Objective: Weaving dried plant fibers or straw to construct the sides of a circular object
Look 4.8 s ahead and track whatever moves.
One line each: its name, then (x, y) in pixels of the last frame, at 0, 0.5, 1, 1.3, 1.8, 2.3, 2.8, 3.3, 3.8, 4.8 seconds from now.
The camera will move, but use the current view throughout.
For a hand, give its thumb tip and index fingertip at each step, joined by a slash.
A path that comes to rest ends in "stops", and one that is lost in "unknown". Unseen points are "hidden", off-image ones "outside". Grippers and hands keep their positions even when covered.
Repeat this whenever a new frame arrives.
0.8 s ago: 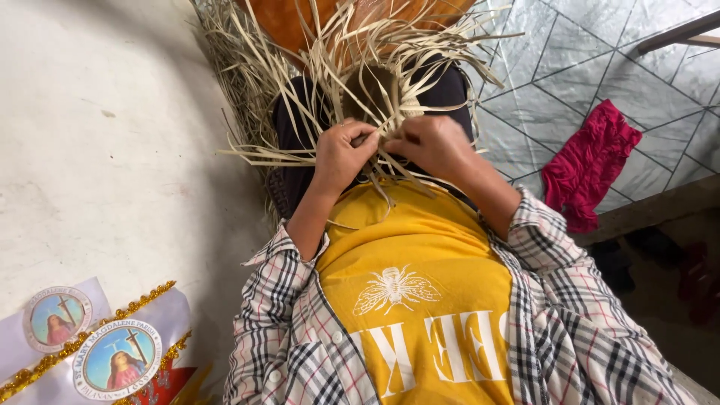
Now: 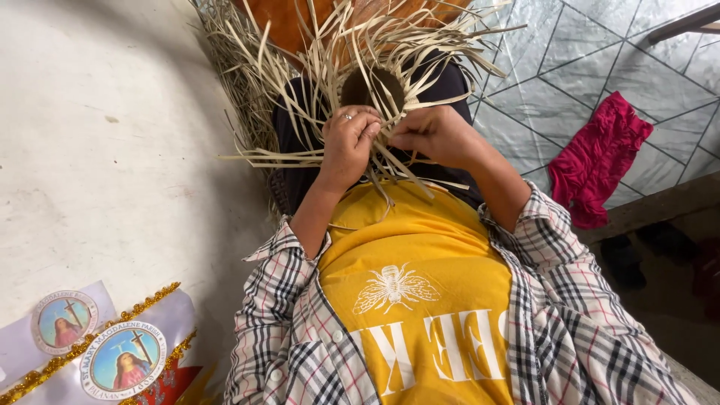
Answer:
left hand: (380, 122)/(381, 128) (387, 142)/(385, 130) (388, 130)/(389, 126) (393, 139)/(393, 131) (386, 133)/(383, 121) (388, 123)/(388, 133) (385, 123)/(392, 133) (397, 140)/(394, 137) (396, 143)/(398, 129) (382, 113)/(389, 109)
right hand: (394, 142)/(394, 141) (385, 100)/(386, 110) (386, 119)/(386, 118) (374, 110)/(384, 112) (401, 163)/(404, 163) (408, 135)/(411, 122) (399, 139)/(397, 140) (403, 111)/(399, 111) (396, 117)/(403, 113) (407, 132)/(413, 126)

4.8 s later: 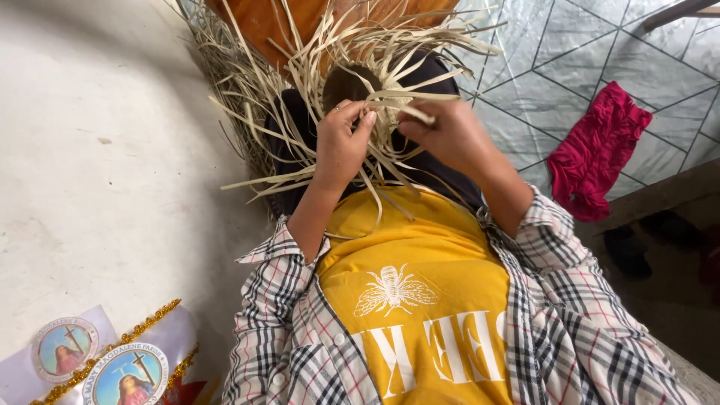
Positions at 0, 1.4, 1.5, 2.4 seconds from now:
left hand: (372, 113)/(379, 108) (388, 133)/(384, 130) (391, 135)/(383, 135) (384, 123)/(388, 120)
right hand: (399, 130)/(405, 123) (381, 111)/(388, 111) (378, 105)/(386, 104) (408, 137)/(420, 127)

